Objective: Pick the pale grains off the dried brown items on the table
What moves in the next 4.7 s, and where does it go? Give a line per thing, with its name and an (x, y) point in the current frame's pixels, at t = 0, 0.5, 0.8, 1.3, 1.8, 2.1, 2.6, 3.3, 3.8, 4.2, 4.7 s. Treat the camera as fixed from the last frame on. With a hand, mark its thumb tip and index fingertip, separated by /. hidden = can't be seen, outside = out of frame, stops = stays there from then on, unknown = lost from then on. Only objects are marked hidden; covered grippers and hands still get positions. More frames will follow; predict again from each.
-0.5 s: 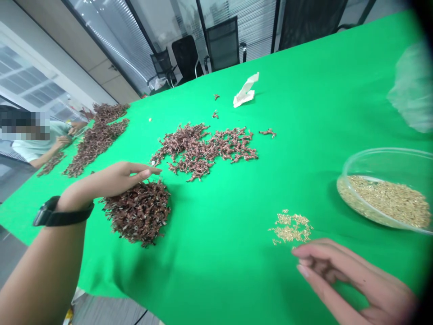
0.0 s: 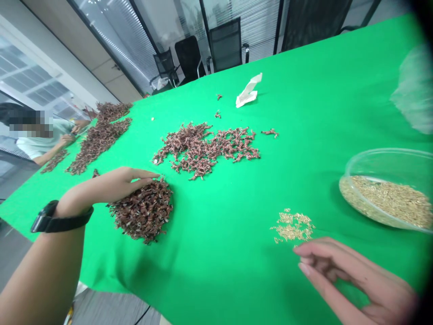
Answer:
left hand: (154, 183)/(160, 180) (153, 172)/(161, 167) (214, 201)/(218, 196) (259, 245)/(249, 255) (260, 234)/(248, 242) (296, 247)/(287, 227) (298, 242)/(294, 217) (299, 229)/(292, 200) (280, 215)/(277, 187) (279, 213)/(281, 189) (268, 205)/(280, 199)

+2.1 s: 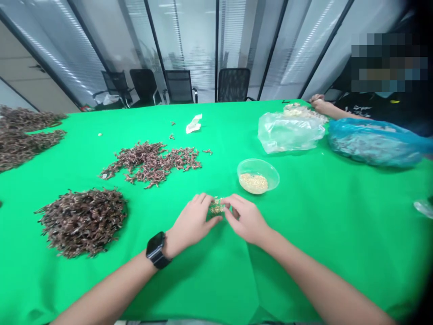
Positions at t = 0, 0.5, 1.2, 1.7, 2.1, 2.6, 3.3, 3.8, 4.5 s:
left hand: (219, 217)/(216, 208) (222, 215)/(220, 202) (220, 205)/(218, 191) (212, 201)/(211, 185) (212, 201)/(213, 187) (206, 198)/(213, 193) (208, 200)/(213, 190) (202, 198)/(211, 187) (202, 201)/(212, 189)
right hand: (226, 210)/(220, 206) (229, 210)/(221, 206) (231, 203)/(222, 196) (226, 214)/(212, 195) (230, 212)/(215, 194) (232, 212)/(215, 192) (226, 210)/(211, 194) (222, 211)/(207, 202) (215, 223)/(200, 214)

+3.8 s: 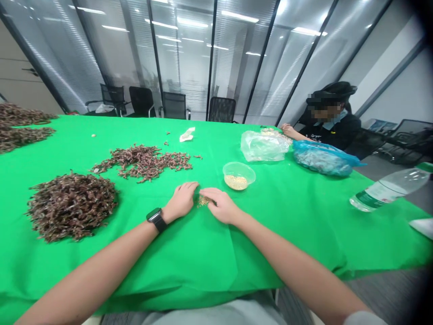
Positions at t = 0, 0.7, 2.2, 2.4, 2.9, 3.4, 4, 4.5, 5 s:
dried brown stem piece: hidden hidden hidden hidden hidden (167, 163) (209, 195) (209, 194) (200, 187)
left hand: (191, 194)/(199, 185) (191, 196)/(201, 187) (159, 172)/(161, 172) (161, 168)/(161, 167) (164, 167)/(163, 165) (171, 168)/(172, 164) (209, 199)/(207, 196) (207, 198)/(208, 197) (204, 192)/(207, 186)
right hand: (209, 203)/(196, 196) (202, 213)/(189, 205) (209, 199)/(209, 201) (209, 198)/(209, 200) (209, 198)/(209, 201) (212, 196)/(211, 198) (210, 194)/(210, 197) (209, 194)/(210, 198) (214, 190)/(213, 194)

